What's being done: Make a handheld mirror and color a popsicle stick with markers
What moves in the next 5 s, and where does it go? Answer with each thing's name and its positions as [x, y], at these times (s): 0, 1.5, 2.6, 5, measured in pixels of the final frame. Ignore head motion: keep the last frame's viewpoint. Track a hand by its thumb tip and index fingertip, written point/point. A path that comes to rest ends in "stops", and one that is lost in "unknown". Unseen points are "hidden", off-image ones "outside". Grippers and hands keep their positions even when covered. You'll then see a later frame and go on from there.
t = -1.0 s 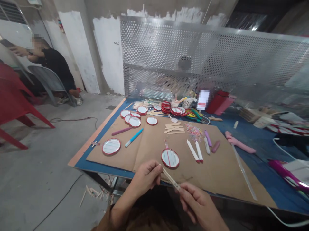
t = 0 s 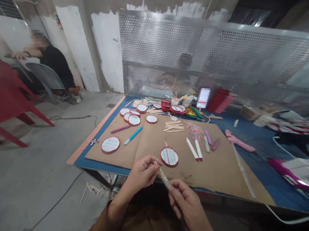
long wooden chopstick: [171, 189] [190, 189] [173, 178] [169, 140]
chopstick in clear wrapper: [173, 192] [215, 166] hidden hidden
left hand: [160, 162]/[159, 164] [149, 156]/[147, 162] [154, 155]/[151, 163] [149, 142]/[148, 149]
right hand: [169, 183]/[167, 192] [195, 173]/[192, 160] [180, 80]/[178, 74] unknown

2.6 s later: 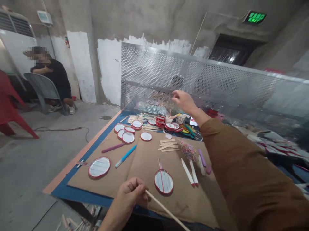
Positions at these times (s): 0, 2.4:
long wooden chopstick: [167, 211] [163, 163]
left hand: [146, 181]/[144, 190] [142, 164]/[141, 172]

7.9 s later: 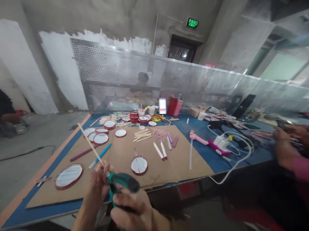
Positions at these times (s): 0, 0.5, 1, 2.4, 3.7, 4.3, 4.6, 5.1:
long wooden chopstick: [95, 150] [105, 155] [120, 159] [145, 163] [142, 166] [141, 164] [140, 163] [132, 157]
green-handled cutting pliers: [117, 184] [125, 200] [120, 218] [173, 174] [169, 174] [166, 173] [167, 171] [165, 141]
left hand: [100, 166]/[106, 173] [123, 171]/[110, 176] [130, 186]/[118, 181] [134, 176]/[141, 175] [134, 176]/[135, 183] [131, 174]/[135, 184] [130, 174]/[134, 184] [127, 166]/[127, 184]
right hand: [111, 221]/[109, 220] [138, 198]/[126, 199] [137, 202]/[106, 223] [174, 187]/[165, 167] [173, 189]/[169, 187] [167, 186]/[162, 180] [168, 183]/[161, 182] [166, 148]/[163, 139]

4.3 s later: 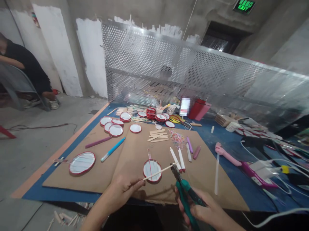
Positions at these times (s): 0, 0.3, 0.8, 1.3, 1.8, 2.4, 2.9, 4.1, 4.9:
long wooden chopstick: [156, 173] [156, 173] [149, 163] [145, 152] [128, 144] [126, 146] stops
green-handled cutting pliers: [184, 190] [185, 189] [186, 150] [176, 141] [175, 148] [162, 167] [184, 153] [195, 139] [195, 139]
small wooden stick piece: hidden hidden [181, 134] [166, 129] [162, 133] [145, 162] [130, 155] [142, 166] [143, 162]
left hand: [143, 180]/[145, 192] [142, 180]/[144, 190] [140, 170]/[136, 189] [131, 161]/[136, 161] [120, 151]/[120, 141] [141, 162]/[142, 157] [133, 156]/[132, 160] [142, 163]/[140, 165] [140, 157]/[136, 168]
right hand: [185, 209]/[176, 196] [188, 206]/[175, 198] [186, 159]/[183, 147] [176, 146]/[171, 136] [176, 154]/[168, 145] [173, 175]/[163, 157] [185, 160]/[183, 145] [224, 139]/[221, 141] [218, 152]/[221, 150]

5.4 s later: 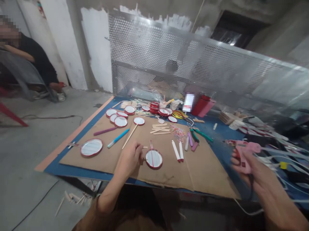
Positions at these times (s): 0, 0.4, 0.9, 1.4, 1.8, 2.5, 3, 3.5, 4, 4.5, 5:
pink hot glue gun: [244, 154] [186, 173] [166, 171] [162, 168] [163, 168] [163, 168] [164, 168] [164, 168] [182, 167] [230, 154] [226, 157]
right hand: [235, 148]/[233, 153] [177, 172]/[174, 175] [162, 188]/[157, 182] [158, 183]/[155, 180] [162, 183]/[156, 179] [161, 182]/[156, 178] [160, 180]/[156, 178] [161, 180]/[157, 179] [181, 180]/[171, 176] [225, 155]/[227, 155] [220, 142]/[224, 148]

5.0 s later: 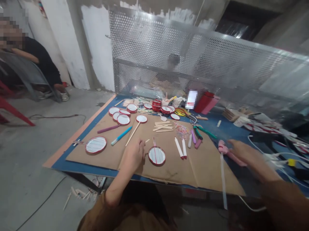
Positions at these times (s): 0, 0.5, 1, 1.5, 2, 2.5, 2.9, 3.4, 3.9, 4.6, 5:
pink hot glue gun: [230, 153] [221, 149] stops
red-rimmed round mirror with handle: [157, 155] [157, 155] [160, 155] [155, 160] [155, 162] [154, 162] [154, 162] [154, 162] [154, 162] [156, 161] [153, 137]
right hand: [224, 138]/[228, 144] [154, 157]/[164, 143] [155, 156]/[163, 139] [152, 165]/[158, 143] [152, 166]/[157, 143] [151, 167]/[156, 144] [151, 167]/[155, 144] [151, 167]/[155, 145] [151, 167]/[154, 145] [153, 165]/[158, 144] [149, 141]/[151, 117]

